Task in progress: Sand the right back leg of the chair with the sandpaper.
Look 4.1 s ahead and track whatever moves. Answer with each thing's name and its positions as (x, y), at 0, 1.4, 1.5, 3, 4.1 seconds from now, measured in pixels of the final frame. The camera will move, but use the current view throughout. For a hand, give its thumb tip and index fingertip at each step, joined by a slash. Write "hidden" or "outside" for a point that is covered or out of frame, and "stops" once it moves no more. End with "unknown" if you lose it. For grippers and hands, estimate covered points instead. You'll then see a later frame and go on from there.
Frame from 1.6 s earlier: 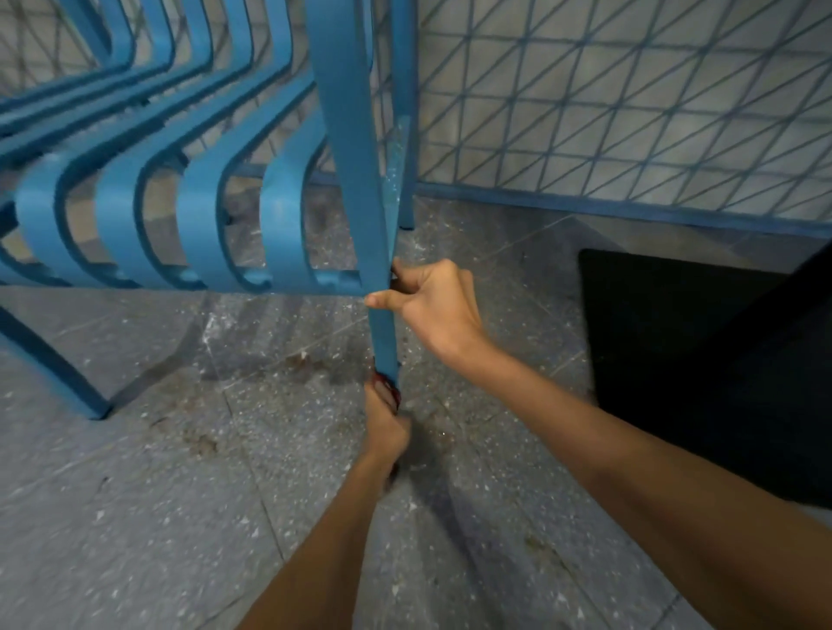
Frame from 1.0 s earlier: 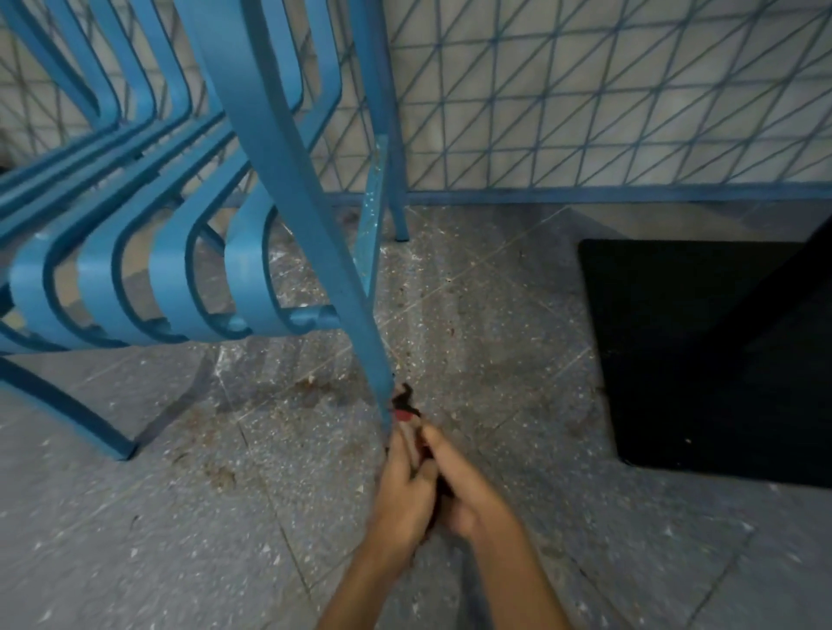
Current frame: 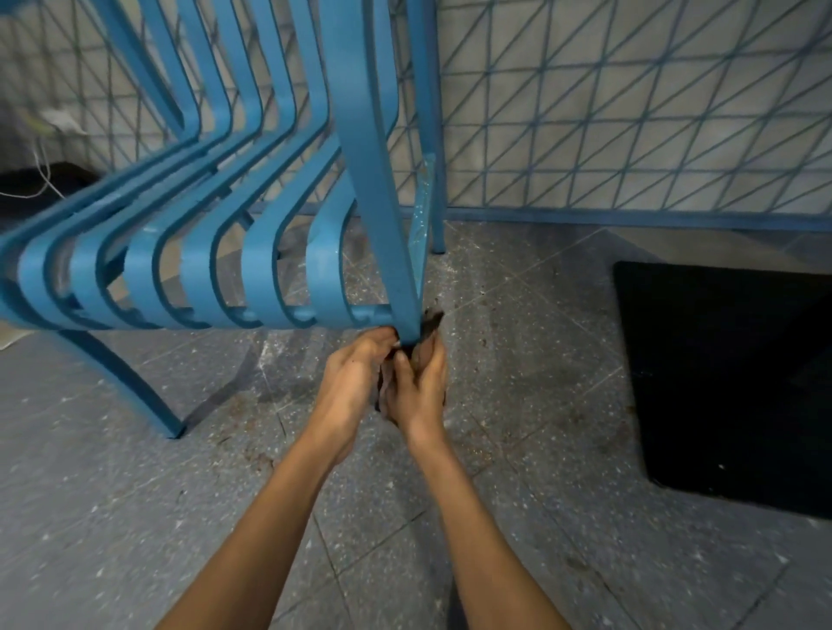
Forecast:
worn brown sandpaper: (406, 366) (402, 301) (394, 281) (411, 339) (413, 336)
left hand: (385, 339)/(404, 325) (366, 294)/(390, 301) (364, 294)/(390, 300) (373, 298)/(416, 304) (376, 298)/(420, 299)
right hand: (393, 348)/(428, 324) (403, 325)/(401, 281) (399, 304)/(399, 259) (428, 292)/(433, 264) (409, 291)/(423, 278)

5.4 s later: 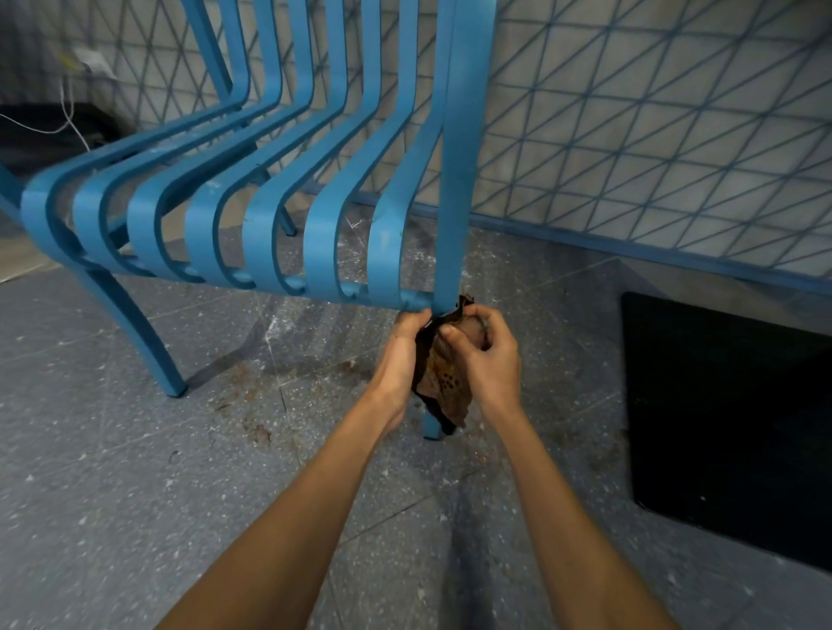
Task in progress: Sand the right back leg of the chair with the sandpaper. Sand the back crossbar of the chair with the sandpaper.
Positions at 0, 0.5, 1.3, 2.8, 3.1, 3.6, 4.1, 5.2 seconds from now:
worn brown sandpaper: (446, 364) (436, 363) (342, 314) (344, 329) (365, 314) (370, 301) (345, 321) (342, 332)
left hand: (429, 308)/(451, 309) (408, 290)/(440, 305) (234, 366)/(271, 374) (239, 370)/(281, 375) (238, 367)/(286, 377) (218, 346)/(258, 361) (170, 339)/(171, 353) (226, 336)/(221, 337)
right hand: (445, 326)/(460, 310) (428, 337)/(446, 322) (330, 288)/(331, 264) (346, 355)/(306, 314) (365, 310)/(340, 290) (365, 301)/(352, 288) (338, 344)/(320, 306) (241, 330)/(236, 325)

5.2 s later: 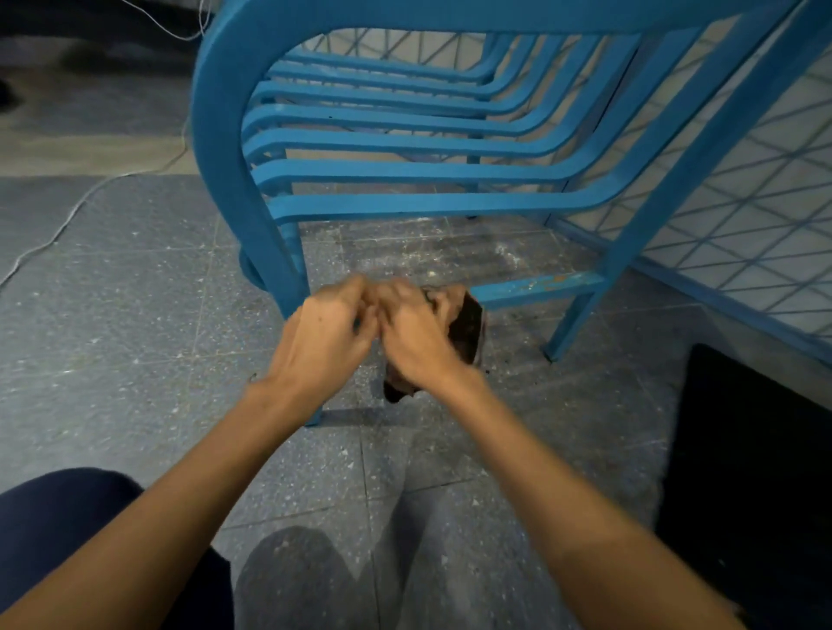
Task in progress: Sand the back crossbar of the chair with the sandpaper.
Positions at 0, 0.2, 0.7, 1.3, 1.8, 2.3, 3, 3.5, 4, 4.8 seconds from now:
worn brown sandpaper: (458, 327) (455, 311) (508, 314) (557, 297) (517, 307) (469, 314) (473, 304) (463, 325) (545, 299) (541, 291)
left hand: (369, 309)/(364, 309) (379, 308)/(371, 286) (378, 318)/(377, 293) (385, 316)/(378, 297) (394, 307)/(383, 296) (382, 321)/(390, 293) (389, 323)/(385, 292) (496, 264)/(476, 288) (490, 292)/(465, 293) (494, 292)/(468, 290)
right hand: (375, 303)/(365, 295) (387, 302)/(384, 295) (448, 286)/(444, 285) (512, 275)/(506, 279) (513, 274)/(509, 270) (456, 315)/(444, 273) (460, 322)/(443, 287) (477, 310)/(467, 290) (554, 290)/(559, 265) (550, 254)/(542, 257)

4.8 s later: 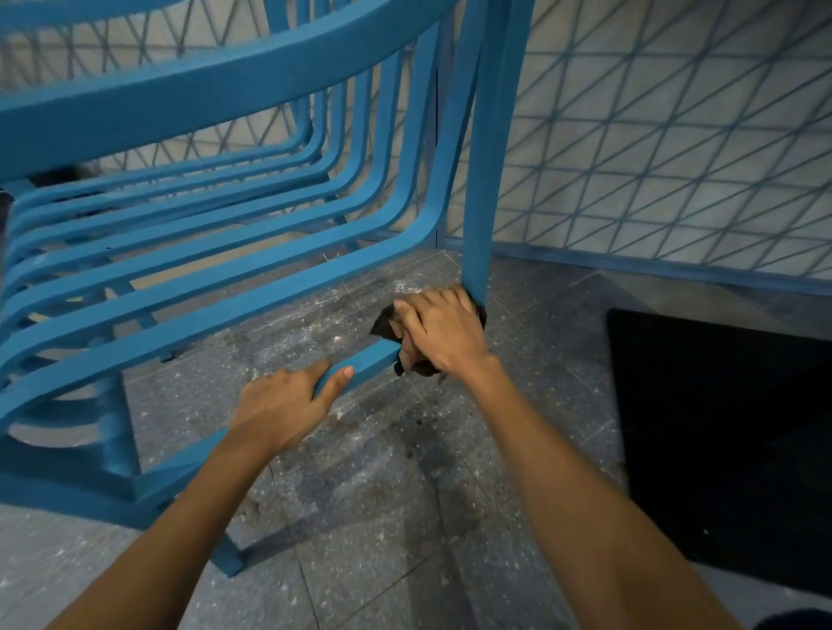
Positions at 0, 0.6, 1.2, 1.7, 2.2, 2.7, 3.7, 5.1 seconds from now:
worn brown sandpaper: (413, 338) (415, 322) (400, 339) (417, 377) (394, 350) (450, 293) (374, 399) (312, 445)
left hand: (347, 369)/(335, 368) (349, 366)/(333, 378) (350, 368)/(331, 382) (351, 366)/(334, 377) (349, 365)/(328, 379) (347, 367)/(333, 378) (349, 367)/(335, 369) (201, 484)/(225, 409)
right hand: (402, 302)/(406, 301) (432, 287)/(455, 313) (417, 321)/(427, 302) (438, 341)/(442, 335) (408, 309)/(434, 299) (454, 299)/(453, 270) (408, 346)/(364, 353) (352, 396)/(309, 397)

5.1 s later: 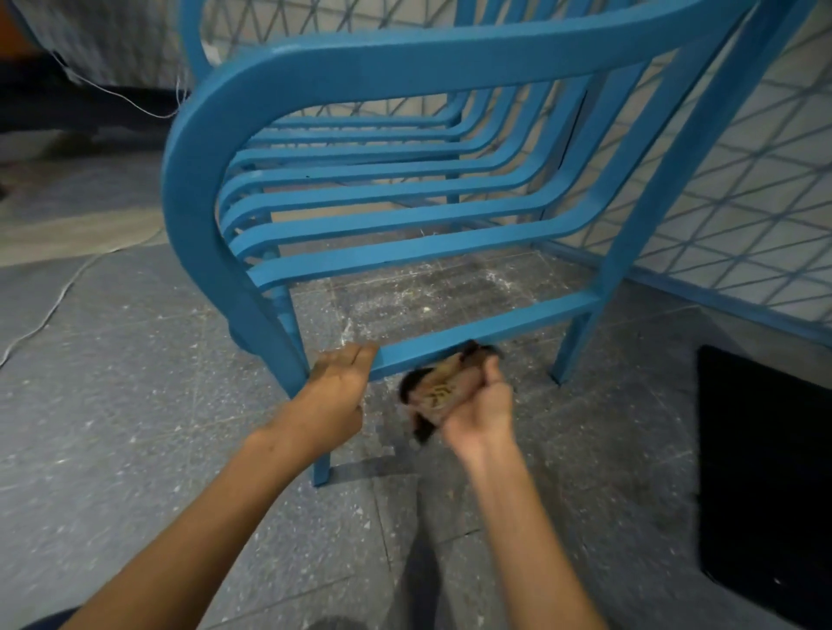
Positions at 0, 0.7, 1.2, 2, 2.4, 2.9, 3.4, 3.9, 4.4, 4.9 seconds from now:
worn brown sandpaper: (442, 387) (335, 362) (419, 332) (420, 329) (463, 321) (448, 336) (458, 340) (576, 435) (646, 407) (659, 405)
blue slatted metal chair: (410, 188) (410, 188) (410, 188) (410, 188) (410, 193) (425, 189) (469, 206) (458, 196) stops
left hand: (349, 394)/(376, 338) (278, 471)/(269, 466) (282, 415)/(294, 402) (313, 397)/(303, 382) (317, 382)/(298, 392) (281, 359)/(261, 368) (287, 318)/(279, 338) (529, 346)/(534, 328) (570, 371)/(556, 368) (566, 376)/(557, 365)
right hand: (486, 353)/(448, 346) (323, 393)/(317, 354) (399, 350)/(402, 321) (428, 342)/(411, 299) (471, 345)/(459, 320) (462, 358)/(446, 332) (465, 364)/(454, 334) (558, 441)/(569, 400) (605, 416)/(595, 382) (727, 368)/(712, 345)

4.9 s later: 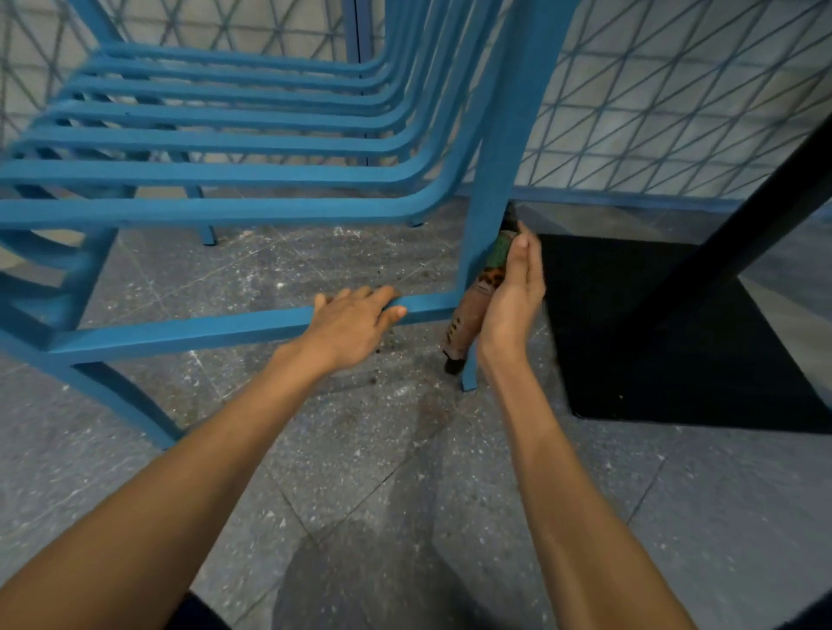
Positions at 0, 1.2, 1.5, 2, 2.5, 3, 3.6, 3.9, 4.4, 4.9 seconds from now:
worn brown sandpaper: (481, 296) (476, 354) (475, 403) (481, 359) (470, 387) (468, 402) (481, 365) (488, 292) (477, 342) (456, 389)
left hand: (402, 300)/(397, 294) (418, 308)/(398, 298) (424, 310)/(397, 303) (425, 309)/(400, 306) (422, 308)/(396, 305) (426, 307)/(402, 306) (434, 308)/(408, 307) (431, 306)/(405, 306) (431, 301)/(397, 295) (429, 301)/(394, 288)
right hand: (518, 243)/(504, 228) (479, 337)/(476, 299) (481, 384)/(476, 359) (483, 349)/(501, 328) (480, 354)/(480, 352) (485, 361)/(473, 363) (483, 348)/(482, 340) (488, 287)/(483, 277) (471, 338)/(489, 316) (452, 373)/(463, 369)

